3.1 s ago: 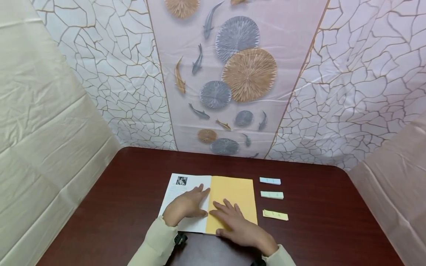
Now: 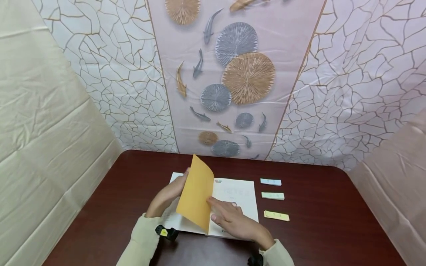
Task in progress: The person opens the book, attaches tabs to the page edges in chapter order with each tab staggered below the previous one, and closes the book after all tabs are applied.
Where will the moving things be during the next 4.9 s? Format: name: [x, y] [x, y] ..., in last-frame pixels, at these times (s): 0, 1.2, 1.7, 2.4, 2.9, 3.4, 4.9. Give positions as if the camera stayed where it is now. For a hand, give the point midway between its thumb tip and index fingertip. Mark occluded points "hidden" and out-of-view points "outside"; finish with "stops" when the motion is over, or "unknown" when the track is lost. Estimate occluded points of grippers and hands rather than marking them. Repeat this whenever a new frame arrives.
left hand: [200, 179] [177, 192] [201, 200] [212, 205] stops
right hand: [214, 205] [207, 217] [209, 219] [210, 219] [231, 198] [246, 187] [249, 182]

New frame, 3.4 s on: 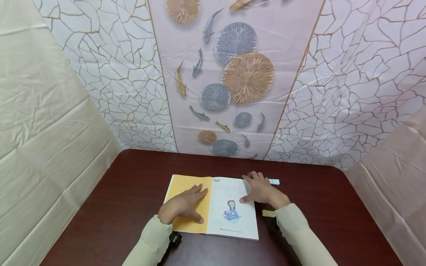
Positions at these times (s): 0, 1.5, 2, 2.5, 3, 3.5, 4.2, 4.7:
left hand: [211, 204] [210, 204] [211, 205] [214, 205] [204, 177] [182, 187] [177, 191] [203, 201]

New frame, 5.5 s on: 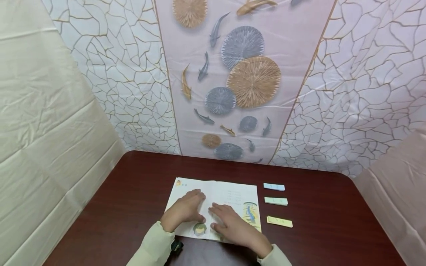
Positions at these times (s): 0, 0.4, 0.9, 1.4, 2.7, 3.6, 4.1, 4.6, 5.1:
left hand: [209, 208] [209, 208] [209, 209] [209, 208] [209, 208] [190, 184] [181, 195] [180, 194] [205, 205]
right hand: [215, 214] [241, 195] [247, 192] [246, 191] [241, 189] [212, 211] [211, 213] stops

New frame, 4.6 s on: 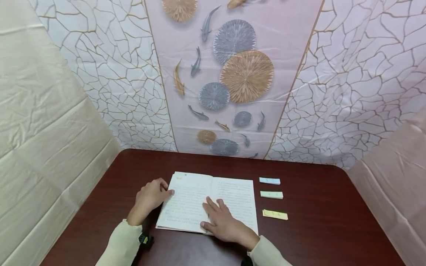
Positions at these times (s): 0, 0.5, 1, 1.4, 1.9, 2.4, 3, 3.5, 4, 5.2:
left hand: [176, 191] [201, 201] [205, 204] [206, 204] [206, 203] [206, 203] [205, 203] [206, 203] [200, 193] [176, 194]
right hand: [206, 212] [208, 211] [208, 211] [214, 207] [243, 186] [243, 187] [242, 175] [234, 178] [211, 201] unknown

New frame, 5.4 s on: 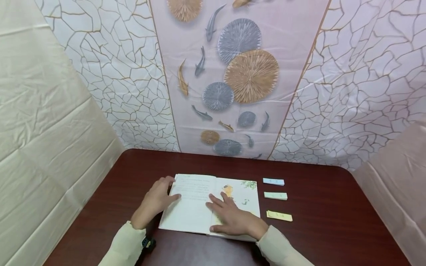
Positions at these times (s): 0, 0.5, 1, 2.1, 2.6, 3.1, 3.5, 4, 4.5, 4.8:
left hand: [183, 189] [210, 203] stops
right hand: [212, 214] [214, 215] [213, 215] [245, 188] [245, 187] [252, 173] [226, 196] [215, 206] [213, 211] [213, 215]

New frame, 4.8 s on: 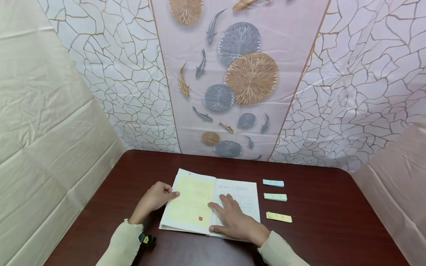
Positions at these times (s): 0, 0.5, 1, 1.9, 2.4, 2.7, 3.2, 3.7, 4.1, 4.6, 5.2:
blue sticky tab pad: [274, 183] [274, 183] [274, 183] [274, 183] [274, 183] [271, 182] [268, 181] [238, 197] [224, 212] stops
left hand: [179, 195] [194, 195] [211, 204] [212, 207] [212, 206] [212, 206] [211, 206] [211, 206] [212, 205] [217, 206] [221, 211]
right hand: [213, 216] [214, 216] [215, 217] [253, 184] [275, 182] [276, 182] [272, 183] [245, 197] [229, 212] stops

